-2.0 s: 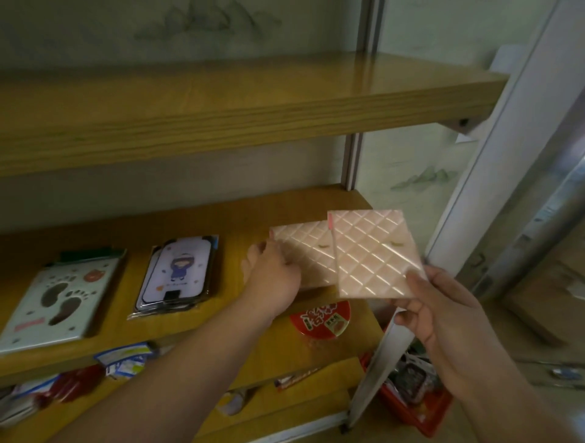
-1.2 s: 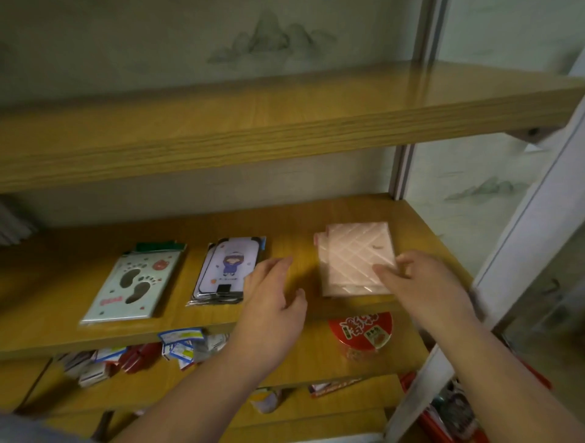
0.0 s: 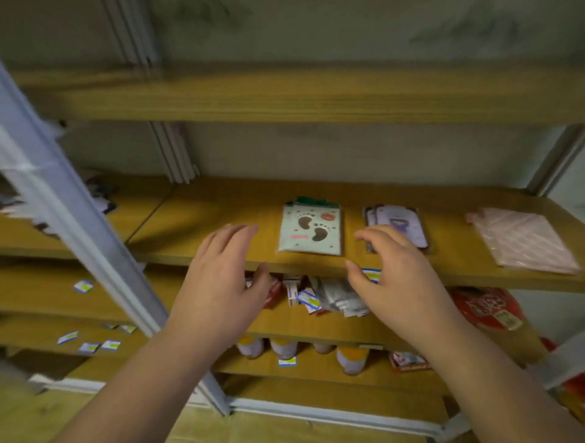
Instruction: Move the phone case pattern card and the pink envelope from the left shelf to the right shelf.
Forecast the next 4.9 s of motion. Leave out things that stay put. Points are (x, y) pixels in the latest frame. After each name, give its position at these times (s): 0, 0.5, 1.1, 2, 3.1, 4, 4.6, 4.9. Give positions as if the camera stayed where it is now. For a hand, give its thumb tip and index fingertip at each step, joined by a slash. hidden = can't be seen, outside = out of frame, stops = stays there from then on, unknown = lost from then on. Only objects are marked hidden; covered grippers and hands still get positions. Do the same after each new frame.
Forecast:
purple phone case pattern card: hidden outside outside (2, 183) outside outside outside outside
pink quilted envelope: hidden (57, 181) (57, 181) (57, 181) (50, 179) (29, 183) outside outside
left hand: (265, 263)/(256, 223) outside outside (3, 188)/outside outside outside outside outside
right hand: (348, 260)/(353, 231) (92, 291)/(104, 254) outside outside/(5, 195) (31, 181)/(72, 186) (31, 182)/(36, 187) outside outside

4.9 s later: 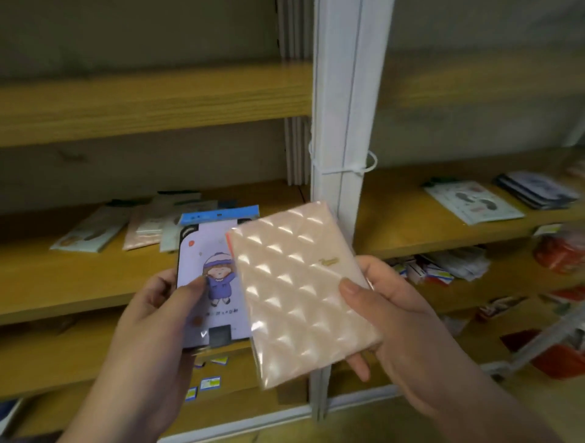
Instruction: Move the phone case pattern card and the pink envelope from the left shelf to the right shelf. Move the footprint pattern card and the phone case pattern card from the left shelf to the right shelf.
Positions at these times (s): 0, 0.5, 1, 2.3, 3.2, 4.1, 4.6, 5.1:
purple phone case pattern card: (218, 280) (435, 296) (522, 230) (552, 180) (541, 183) stops
pink quilted envelope: (302, 292) (569, 298) outside outside stops
left hand: (206, 282)/(211, 273) (466, 304)/(435, 287) (538, 224)/(527, 215) outside outside/(564, 188) (403, 394)/(357, 349) (234, 380)/(190, 340) (91, 317)/(61, 285)
right hand: (339, 284)/(321, 277) outside outside outside outside (492, 299)/(459, 261) (300, 333)/(278, 296) (163, 270)/(153, 245)

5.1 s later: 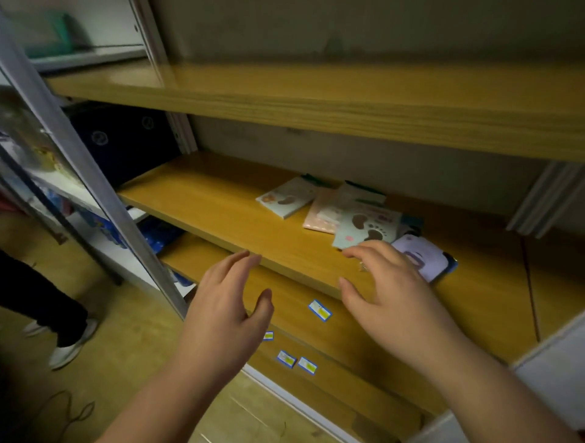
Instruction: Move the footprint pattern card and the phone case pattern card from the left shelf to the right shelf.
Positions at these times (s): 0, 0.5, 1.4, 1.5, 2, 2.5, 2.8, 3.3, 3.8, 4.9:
footprint card with hearts: (291, 195) (291, 192) (285, 196) (294, 204) (319, 214) (330, 231) (351, 268) outside outside outside
purple phone case pattern card: (420, 257) (420, 257) (406, 260) (405, 261) (410, 266) (431, 281) (488, 372) hidden hidden hidden
left hand: (271, 290)/(262, 250) (291, 204)/(274, 193) (277, 194)/(274, 188) (285, 202)/(282, 198) (303, 210)/(310, 207) (317, 226)/(318, 221) (340, 272)/(341, 255) outside outside outside
right hand: (340, 280)/(339, 248) (335, 248)/(344, 224) (380, 260)/(420, 255) (378, 256)/(433, 268) (375, 257)/(430, 261) (442, 273)/(439, 268) (531, 384)/(503, 344) unknown

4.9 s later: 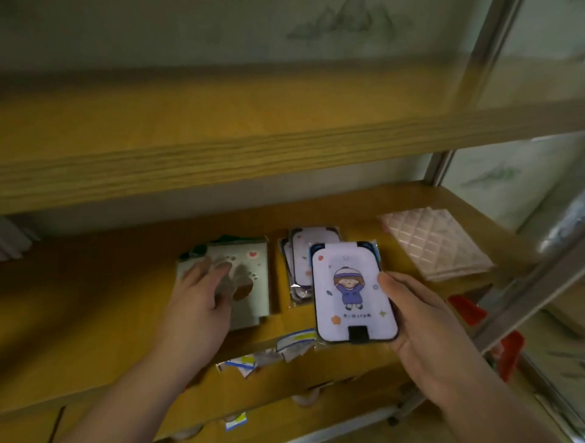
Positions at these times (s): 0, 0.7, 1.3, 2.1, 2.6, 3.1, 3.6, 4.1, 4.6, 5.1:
purple phone case pattern card: (351, 291) (339, 252) (323, 254) stops
left hand: (225, 294)/(230, 263) (289, 312)/(285, 281) (284, 315)/(278, 284) (124, 389)/(102, 341) outside unknown
right hand: (381, 279)/(369, 274) (350, 243)/(348, 244) (357, 258)/(351, 229) (235, 334)/(227, 300) outside unknown

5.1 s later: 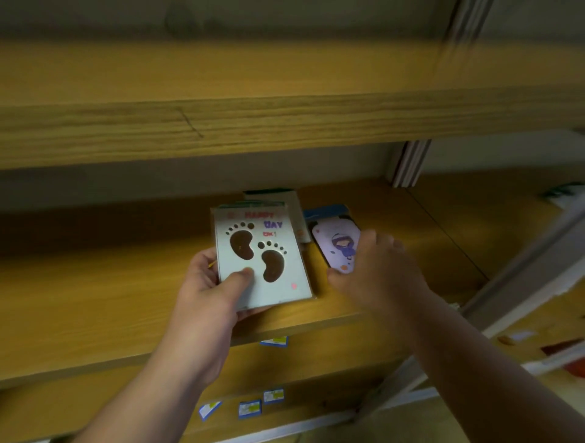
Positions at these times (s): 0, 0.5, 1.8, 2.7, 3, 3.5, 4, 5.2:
Happy Day footprint card: (261, 253) (279, 259) outside outside outside outside outside outside
purple phone case pattern card: (338, 241) (372, 258) outside outside outside outside outside outside
left hand: (249, 272)/(236, 247) (269, 274)/(257, 250) outside outside outside outside outside outside
right hand: (328, 268)/(363, 235) (372, 263)/(373, 261) outside outside outside outside outside outside

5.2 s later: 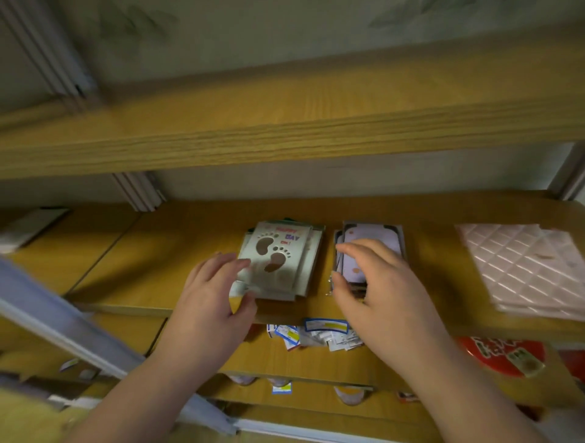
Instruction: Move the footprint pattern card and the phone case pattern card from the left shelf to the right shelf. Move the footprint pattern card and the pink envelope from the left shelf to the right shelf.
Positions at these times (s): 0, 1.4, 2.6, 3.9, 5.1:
footprint card with bunny: (29, 227) (29, 227) (34, 225) outside outside
pink quilted envelope: (26, 232) (26, 232) (26, 232) (36, 237) outside
left hand: (251, 293)/(250, 259) outside (32, 233)/(33, 218) outside outside
right hand: (335, 275)/(334, 241) outside outside outside/(29, 228) outside

